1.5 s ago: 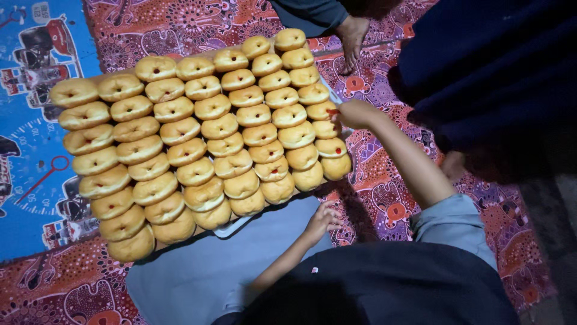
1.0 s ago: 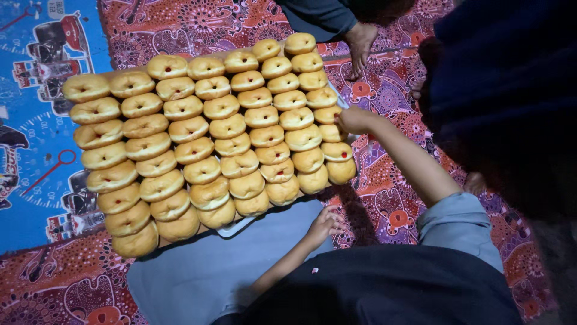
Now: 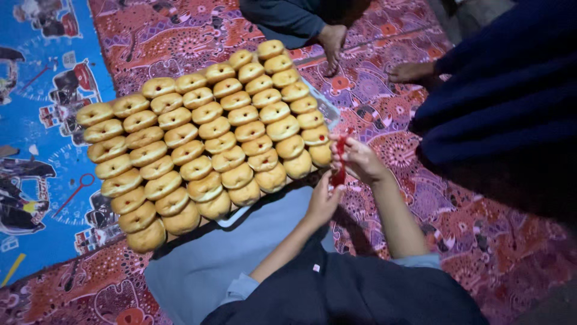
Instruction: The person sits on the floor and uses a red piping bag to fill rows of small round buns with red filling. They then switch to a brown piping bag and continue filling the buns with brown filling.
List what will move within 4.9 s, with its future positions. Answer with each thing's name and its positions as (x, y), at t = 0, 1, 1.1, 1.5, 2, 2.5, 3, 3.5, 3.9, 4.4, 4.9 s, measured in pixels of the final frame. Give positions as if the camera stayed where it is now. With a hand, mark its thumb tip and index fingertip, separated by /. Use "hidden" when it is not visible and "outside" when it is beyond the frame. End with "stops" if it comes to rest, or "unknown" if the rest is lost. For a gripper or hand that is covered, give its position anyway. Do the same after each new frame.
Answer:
red piping bag: (340, 162) (342, 164) (344, 157) (351, 130) (341, 104) (339, 106) (339, 111) (336, 113) (336, 112) (341, 89) (254, 58)
left hand: (341, 185)/(334, 170) (347, 191)/(336, 195) (347, 186)/(337, 188) (351, 185)/(344, 168) (342, 202)/(341, 191) (343, 202)/(343, 191) (341, 202)/(342, 192) (341, 201)/(342, 191) (340, 202)/(343, 191) (339, 185)/(340, 176) (267, 84)/(261, 80)
right hand: (346, 153)/(334, 137) (343, 133)/(337, 140) (343, 128)/(338, 134) (334, 105)/(333, 113) (324, 94)/(321, 98) (313, 92)/(321, 96) (317, 96)/(324, 100) (316, 91)/(317, 88) (321, 100)/(318, 93) (323, 73)/(324, 78) outside/(224, 3)

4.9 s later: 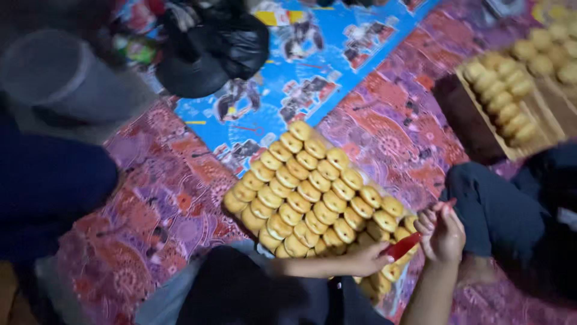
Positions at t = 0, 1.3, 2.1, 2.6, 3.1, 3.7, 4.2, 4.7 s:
red piping bag: (408, 244) (307, 320) (350, 290) (354, 308) outside (403, 322) (403, 319) (408, 319)
left hand: (394, 259)/(396, 248) outside (338, 320)/(335, 318) outside outside outside outside outside
right hand: (447, 207)/(436, 209) (298, 324)/outside (343, 298)/(341, 307) (353, 299)/(354, 311) (392, 320)/(388, 322) (409, 280)/(403, 285) (403, 280)/(399, 283) (397, 280)/(401, 283)

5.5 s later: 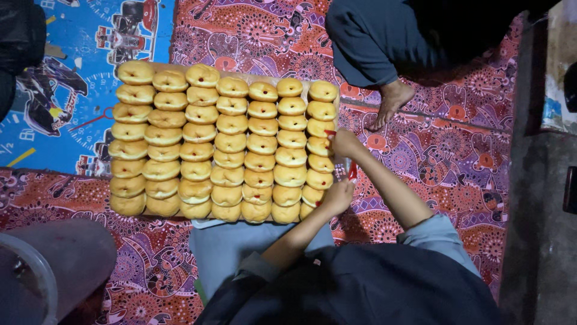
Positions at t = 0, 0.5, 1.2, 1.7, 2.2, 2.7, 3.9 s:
red piping bag: (352, 167) (351, 166) (350, 177) (340, 202) (338, 228) (326, 212) (326, 215)
left hand: (353, 181)/(350, 188) (351, 181)/(349, 185) (347, 199)/(345, 201) (331, 212)/(331, 215) (328, 236)/(330, 241) (311, 226)/(314, 226) (322, 262)/(315, 253)
right hand: (329, 145)/(337, 145) (323, 137)/(333, 144) (336, 151)/(333, 152) (335, 214)/(327, 208) (338, 250)/(327, 237) (314, 221)/(309, 218) (328, 216)/(331, 228)

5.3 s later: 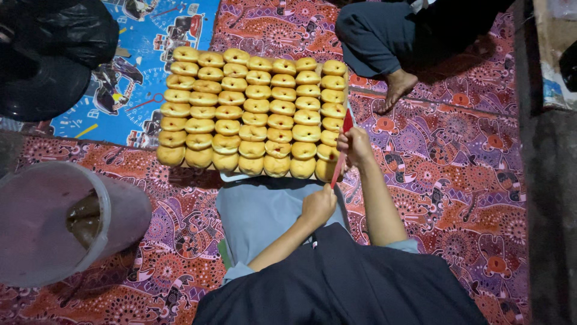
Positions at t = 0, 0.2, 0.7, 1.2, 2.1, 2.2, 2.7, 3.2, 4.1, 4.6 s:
red piping bag: (343, 152) (345, 146) (360, 120) (361, 119) (356, 124) (356, 123) (355, 116) (360, 110) (355, 105) (354, 105)
left hand: (334, 193)/(329, 193) (341, 183)/(335, 184) (360, 145)/(357, 148) (361, 137)/(359, 141) (365, 142)/(362, 147) (365, 142)/(362, 147) (367, 140)/(364, 144) (359, 140)/(357, 146) (359, 125)/(357, 131) (360, 113)/(358, 121)
right hand: (346, 131)/(342, 132) (348, 117)/(345, 119) (347, 99)/(352, 106) (344, 104)/(349, 104) (343, 106)/(348, 110) (343, 106)/(347, 109) (345, 98)/(350, 100) (354, 95)/(346, 96) (347, 87)/(347, 94) (344, 91)/(346, 98)

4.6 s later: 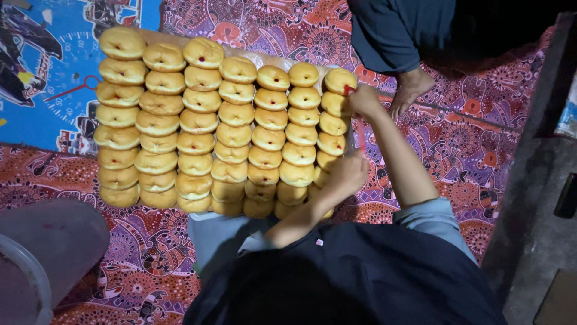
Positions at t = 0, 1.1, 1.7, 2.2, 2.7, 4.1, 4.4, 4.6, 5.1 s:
red piping bag: (360, 128) (365, 134) (363, 203) (378, 272) (397, 275) (314, 242) (317, 228) (324, 229) (304, 260)
left hand: (365, 158)/(361, 161) (376, 172)/(369, 172) (352, 234)/(349, 234) (274, 264)/(273, 253) (181, 288)/(185, 280) (281, 277)/(283, 274) (291, 260)/(291, 265) (296, 267)/(295, 268) (292, 274)/(288, 289)
right hand: (350, 94)/(351, 102) (349, 92)/(348, 99) (366, 190)/(359, 193) (385, 256)/(380, 255) (409, 280)/(395, 267) (286, 272)/(278, 267) (293, 255)/(288, 259) (297, 252)/(291, 255) (298, 279)/(291, 278)

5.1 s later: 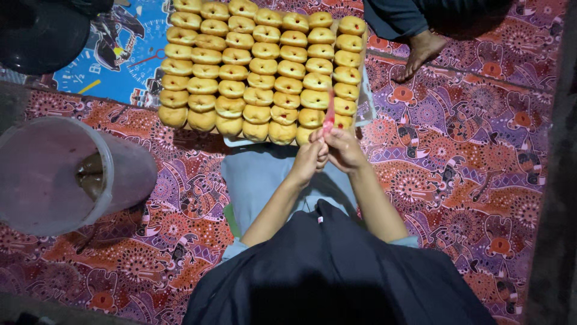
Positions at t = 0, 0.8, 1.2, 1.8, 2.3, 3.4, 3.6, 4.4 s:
red piping bag: (330, 116) (344, 132) (343, 146) (353, 134) (366, 101) (374, 86) (372, 87) (372, 105)
left hand: (321, 139)/(317, 157) (328, 167)/(328, 178) (328, 179)/(326, 191) (336, 161)/(336, 175) (363, 126)/(361, 136) (376, 103)/(377, 116) (376, 98)/(377, 112) (375, 128)/(376, 137)
right hand: (326, 133)/(319, 136) (346, 124)/(349, 125) (352, 123)/(354, 118) (364, 106)/(359, 114) (370, 71)/(367, 76) (365, 61)/(369, 65) (364, 63)/(369, 65) (365, 73)/(360, 74)

